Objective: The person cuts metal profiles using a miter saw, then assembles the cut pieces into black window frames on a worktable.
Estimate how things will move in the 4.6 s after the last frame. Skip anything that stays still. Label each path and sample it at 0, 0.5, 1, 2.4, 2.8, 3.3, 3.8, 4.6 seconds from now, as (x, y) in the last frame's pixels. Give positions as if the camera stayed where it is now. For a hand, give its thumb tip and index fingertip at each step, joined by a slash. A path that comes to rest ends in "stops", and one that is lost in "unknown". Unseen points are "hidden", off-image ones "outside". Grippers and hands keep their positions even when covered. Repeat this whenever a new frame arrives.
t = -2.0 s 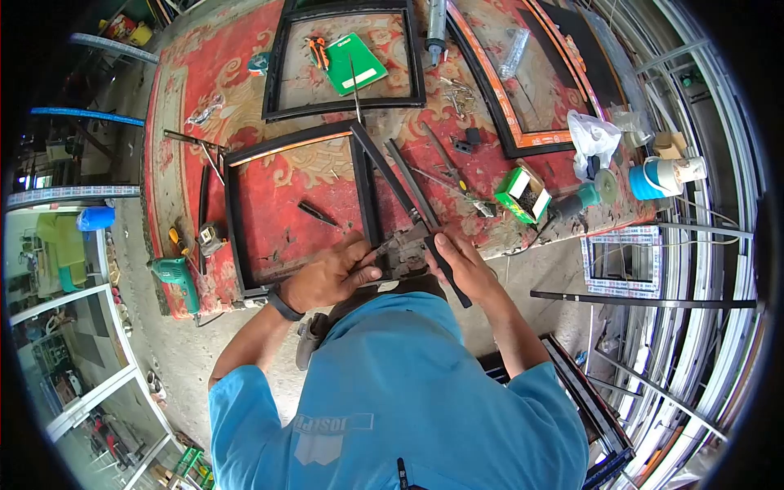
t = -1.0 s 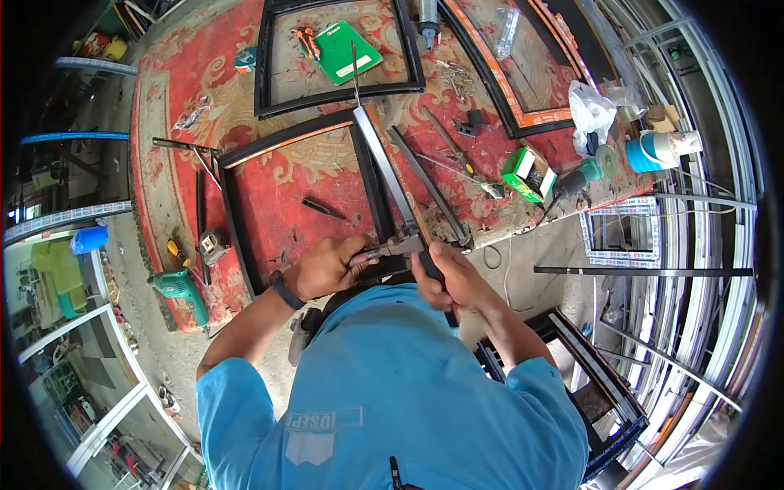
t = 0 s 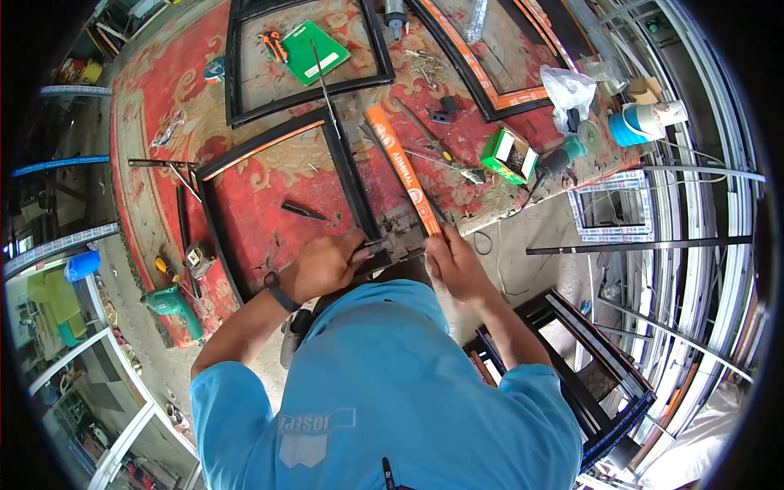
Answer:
short black aluminium profile with orange film: (425, 214) (417, 226) (410, 229) (414, 247) (419, 247) (467, 218) (491, 252) (540, 275)
metal pliers: (382, 245) (388, 256) (385, 255) (387, 266) (392, 268) (400, 292) (458, 268) (435, 261)
left hand: (369, 260)/(368, 243) (370, 275)/(379, 250) (366, 272)/(376, 242) (366, 274)/(368, 262) (374, 275)/(375, 263) (382, 296)/(391, 284) (435, 279)/(450, 257) (439, 284)/(429, 281)
right hand: (431, 238)/(421, 251) (437, 243)/(418, 272) (436, 245)/(417, 276) (424, 260)/(421, 280) (434, 259)/(429, 273) (479, 251)/(456, 274) (490, 279)/(493, 287) (547, 295)/(531, 299)

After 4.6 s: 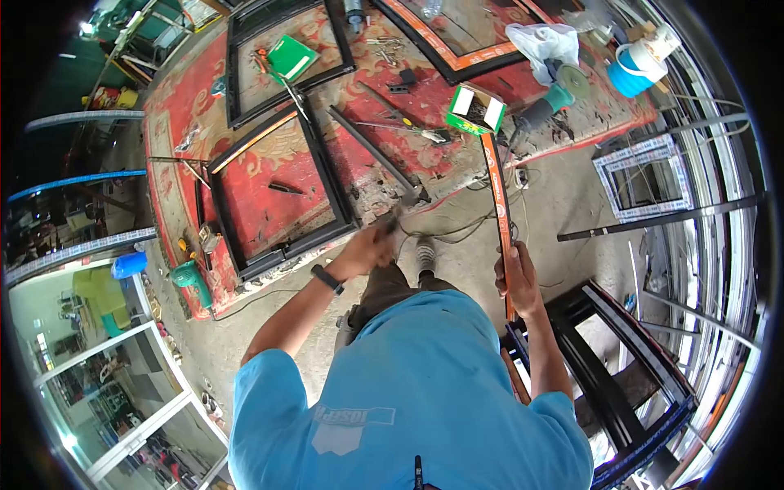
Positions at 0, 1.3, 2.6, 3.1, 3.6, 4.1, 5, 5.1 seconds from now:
short black aluminium profile with orange film: (503, 223) (482, 212) (465, 234) (475, 243) (472, 248) (475, 244) (482, 238) (481, 239)
metal pliers: (391, 219) (432, 268) (434, 258) (443, 263) (436, 266) (442, 263) stops
left hand: (394, 242)/(390, 242) (425, 287)/(427, 285) (429, 276)/(426, 258) (432, 279)/(436, 259) (430, 278)/(427, 266) (432, 279)/(425, 269) (427, 284)/(435, 260) (427, 283)/(438, 260)
right hand: (514, 246)/(500, 255) (485, 237)/(490, 222) (472, 263)/(476, 240) (491, 267)/(476, 251) (488, 272)/(471, 256) (486, 263)/(479, 235) (489, 258)/(478, 237) (491, 256)/(477, 238)

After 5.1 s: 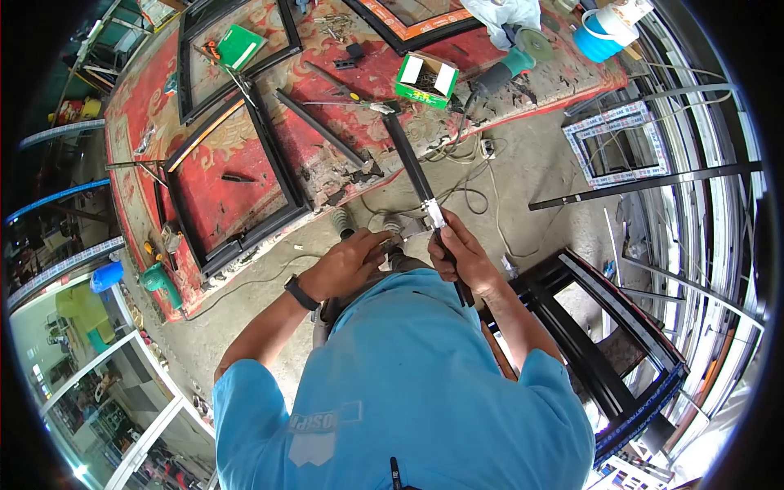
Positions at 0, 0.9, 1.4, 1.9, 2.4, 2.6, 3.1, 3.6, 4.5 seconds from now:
short black aluminium profile with orange film: (432, 209) (424, 210) (422, 212) (442, 205) (426, 218) (424, 220) (411, 226) (437, 225) (365, 217)
metal pliers: (397, 238) (393, 238) (398, 238) (394, 241) (394, 237) (392, 238) (382, 244) (361, 248) (314, 142)
left hand: (380, 260)/(389, 235) (388, 262)/(370, 256) (395, 257)/(382, 250) (387, 261)/(381, 252) (389, 259)/(374, 251) (390, 260)/(373, 253) (385, 263)/(366, 256) (365, 264)/(361, 271) (320, 232)/(309, 204)
right hand: (444, 227)/(429, 209) (433, 228)/(423, 207) (431, 235)/(434, 196) (451, 223)/(439, 203) (435, 241)/(433, 210) (432, 244)/(432, 211) (421, 253)/(423, 220) (456, 234)/(427, 230) (387, 232)/(388, 235)

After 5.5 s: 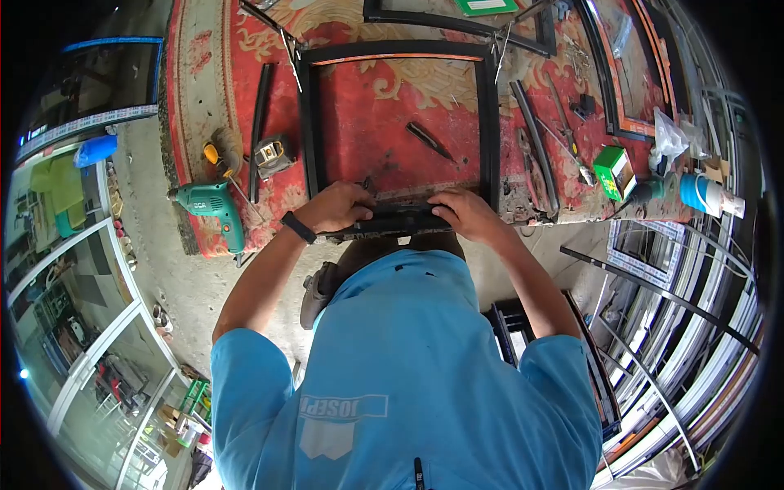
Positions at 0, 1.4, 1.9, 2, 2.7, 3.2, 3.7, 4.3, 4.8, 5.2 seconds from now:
short black aluminium profile with orange film: (398, 214) (401, 225) (398, 228) (398, 228) (418, 225) (420, 224) (417, 224) (407, 185) (277, 260) (165, 282)
left hand: (369, 214)/(371, 204) (363, 226)/(370, 219) (371, 226)/(378, 218) (377, 225)/(381, 217) (392, 236)/(395, 216) (394, 235)/(399, 217) (392, 238)/(399, 214) (371, 200)/(352, 166) (295, 262)/(298, 243) (199, 328)/(190, 309)
right hand: (436, 210)/(433, 201) (438, 236)/(434, 212) (435, 237)/(434, 211) (435, 236)/(434, 211) (434, 235)/(433, 211) (437, 236)/(437, 215) (436, 233)/(435, 213) (437, 195)/(439, 187) (327, 278)/(326, 261) (182, 314)/(178, 292)

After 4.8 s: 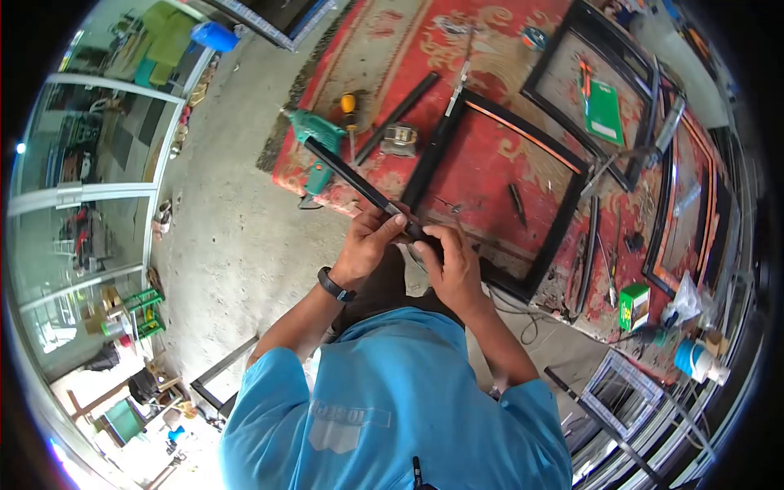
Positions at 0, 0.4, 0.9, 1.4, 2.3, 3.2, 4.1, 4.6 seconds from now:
short black aluminium profile with orange film: (386, 206) (243, 162) (177, 119) (187, 35) outside hidden hidden hidden
left hand: (398, 218)/(406, 207) (239, 224)/(242, 203) (164, 160)/(169, 151) (171, 69)/(171, 65) outside unknown
right hand: (420, 245)/(430, 231) (236, 199)/(245, 180) (166, 138)/(169, 128) (171, 45)/(176, 42) outside unknown

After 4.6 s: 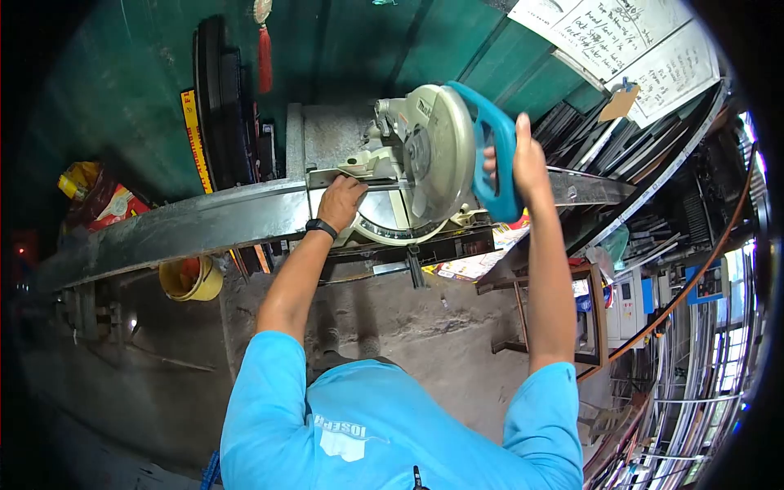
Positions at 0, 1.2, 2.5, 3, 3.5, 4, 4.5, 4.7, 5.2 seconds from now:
miter saw head with teal handle: (456, 153) (450, 168) (449, 171) (448, 172) (448, 173) (447, 173) (446, 173) (446, 173) (453, 159)
right hand: (523, 114)/(492, 143) (515, 166)/(482, 183) (512, 170)/(480, 187) (511, 172)/(481, 190) (510, 175)/(479, 191) (508, 178)/(478, 194) (507, 180)/(477, 194) (508, 181)/(477, 194) (519, 135)/(491, 162)

